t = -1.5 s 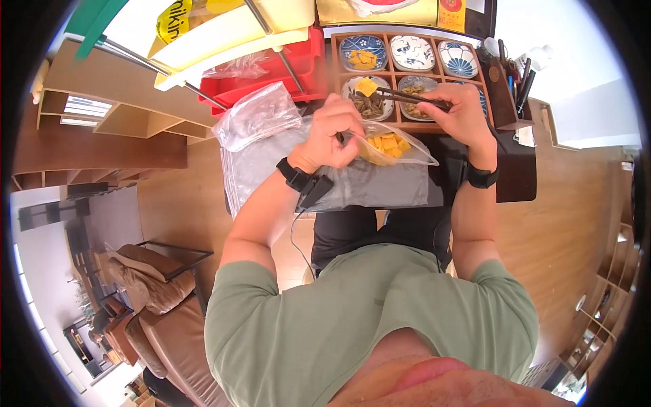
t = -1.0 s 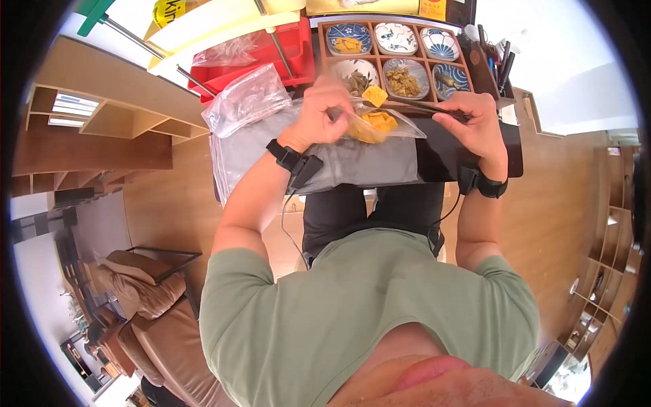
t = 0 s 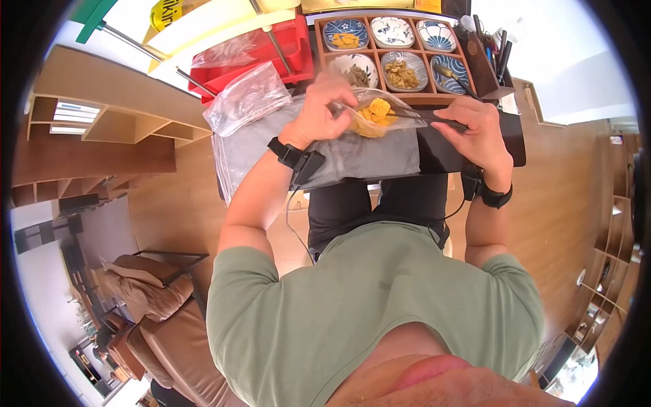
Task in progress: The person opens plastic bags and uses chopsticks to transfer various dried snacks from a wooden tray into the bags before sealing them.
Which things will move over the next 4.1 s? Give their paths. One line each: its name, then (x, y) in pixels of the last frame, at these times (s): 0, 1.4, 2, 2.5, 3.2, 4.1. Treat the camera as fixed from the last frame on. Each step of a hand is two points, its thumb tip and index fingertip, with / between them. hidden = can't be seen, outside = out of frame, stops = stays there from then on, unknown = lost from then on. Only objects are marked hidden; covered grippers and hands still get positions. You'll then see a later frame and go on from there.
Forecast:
dark chopsticks: (425, 118) (362, 26) (365, 32) (363, 35) (365, 33) (414, 120)
yellow dried snack piece: hidden (334, 36) (334, 35) (335, 33) (339, 34) (374, 110)
right hand: (439, 124)/(441, 112) (369, 11)/(371, 7) (380, 30)/(383, 31) (372, 35)/(377, 35) (373, 36)/(380, 36) (431, 128)/(436, 122)

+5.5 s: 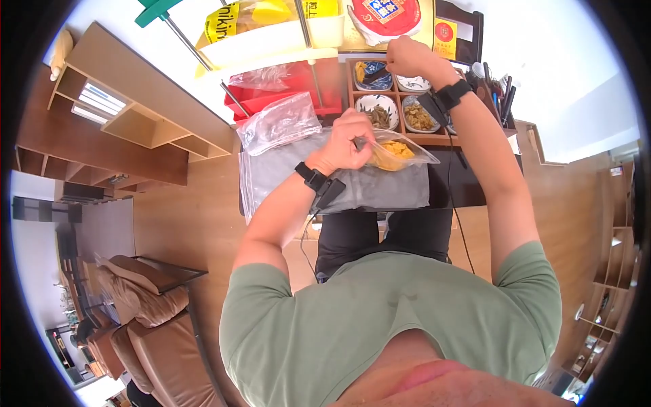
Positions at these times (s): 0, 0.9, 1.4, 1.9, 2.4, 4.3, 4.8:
right hand: (391, 65)/(395, 61) (395, 78)/(399, 77) (396, 77)/(399, 77) (398, 74)/(398, 72) (402, 69)/(398, 69) (406, 74)/(398, 72) (405, 75)/(398, 71)

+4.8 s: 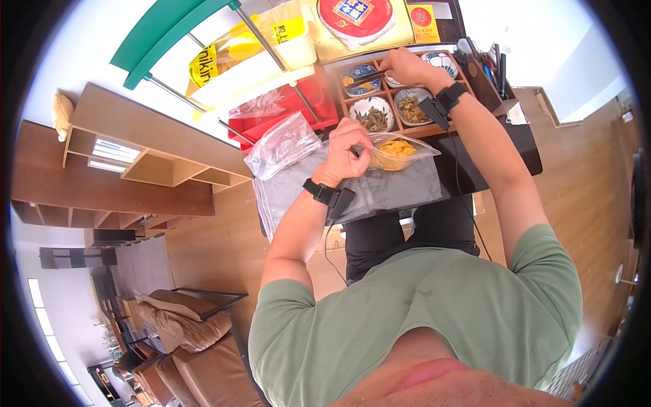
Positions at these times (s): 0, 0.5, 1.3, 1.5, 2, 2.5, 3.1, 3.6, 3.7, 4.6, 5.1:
dark chopsticks: (375, 75) (375, 75) (375, 75) (375, 74) (376, 74) (387, 71) (427, 121) (431, 136) (431, 136) (441, 120) (383, 66)
yellow dried snack piece: (348, 81) (348, 79) (349, 79) (349, 79) (349, 78) (355, 72) (390, 127) (397, 142) (394, 141) hidden hidden
right hand: (390, 72)/(382, 69) (391, 72)/(385, 70) (390, 70)/(382, 68) (390, 71)/(384, 69) (391, 72)/(383, 70) (399, 68)/(392, 64) (443, 119)/(436, 110) (450, 135)/(442, 127) (449, 136)/(441, 129) (459, 119)/(451, 111) (396, 54)/(397, 50)

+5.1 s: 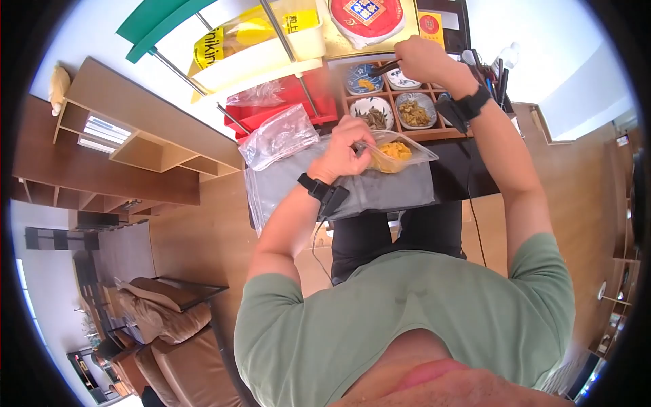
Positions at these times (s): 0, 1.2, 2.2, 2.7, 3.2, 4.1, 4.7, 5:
dark chopsticks: (390, 67) (371, 77) (400, 81) (423, 141) (382, 69) (365, 72) (397, 74) (420, 133)
small yellow snack bit: hidden hidden hidden hidden (358, 83) (358, 83) (371, 85) (397, 140)
right hand: (404, 58)/(405, 54) (383, 60)/(377, 58) (420, 77)/(419, 70) (443, 143)/(440, 134) (393, 63)/(394, 58) (371, 56)/(370, 54) (415, 66)/(413, 63) (442, 129)/(444, 124)

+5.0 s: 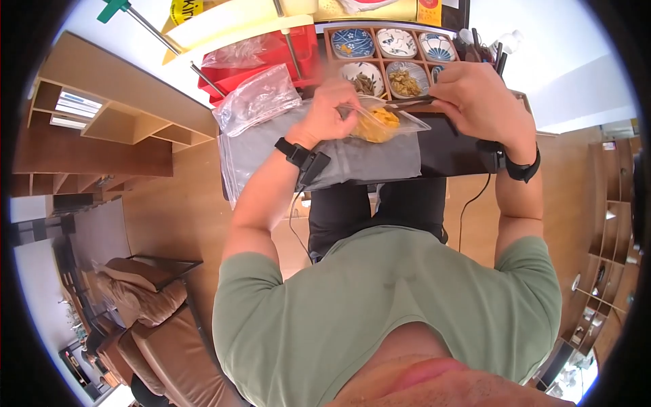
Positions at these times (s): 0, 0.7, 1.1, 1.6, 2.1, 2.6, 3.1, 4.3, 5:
clear zip bag of yellow snacks: (380, 121) (382, 125) (386, 124) (390, 123) (402, 128) (396, 132) (396, 132) (383, 129) (404, 143)
dark chopsticks: (418, 101) (431, 84) (440, 107) (443, 119) (494, 120) (486, 125) (480, 130) (493, 142) (493, 142)
left hand: (354, 111)/(354, 108) (350, 119)/(353, 115) (354, 116)/(354, 113) (364, 111)/(366, 106) (380, 118)/(391, 106) (345, 70)/(344, 76) (342, 76)/(340, 86) (342, 112)/(342, 106) (396, 87)/(392, 72)
right hand: (442, 99)/(445, 94) (447, 93)/(446, 82) (452, 123)/(455, 119) (452, 134)/(452, 131) (497, 132)/(499, 128) (495, 142)/(497, 140) (483, 138)/(486, 135) (426, 126)/(426, 121) (439, 102)/(438, 98)

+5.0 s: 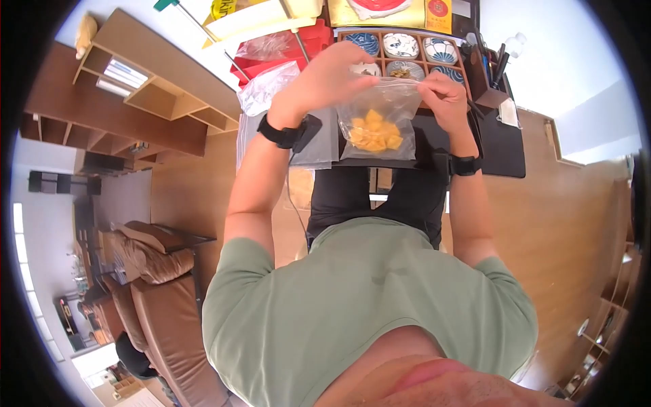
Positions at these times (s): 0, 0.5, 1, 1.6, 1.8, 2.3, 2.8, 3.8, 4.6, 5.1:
clear zip bag of yellow snacks: (378, 120) (388, 122) (391, 123) (394, 130) (394, 129) (392, 131) (391, 130) (393, 129) (398, 133) (396, 134)
left hand: (368, 71)/(367, 59) (411, 89)/(410, 84) (408, 86)/(406, 86) (410, 90)/(406, 89) (414, 92)/(410, 91) (416, 97)/(413, 93) (409, 101)/(408, 99) (400, 97)/(396, 92) (398, 105)/(399, 101) (398, 107)/(400, 102)
right hand: (418, 88)/(416, 85) (423, 97)/(423, 95) (419, 92)/(421, 93) (419, 96)/(418, 97) (421, 97)/(420, 98) (419, 102)/(419, 103) (421, 103)/(424, 103) (415, 104)/(419, 104) (410, 109)/(415, 106) (412, 109)/(416, 108)

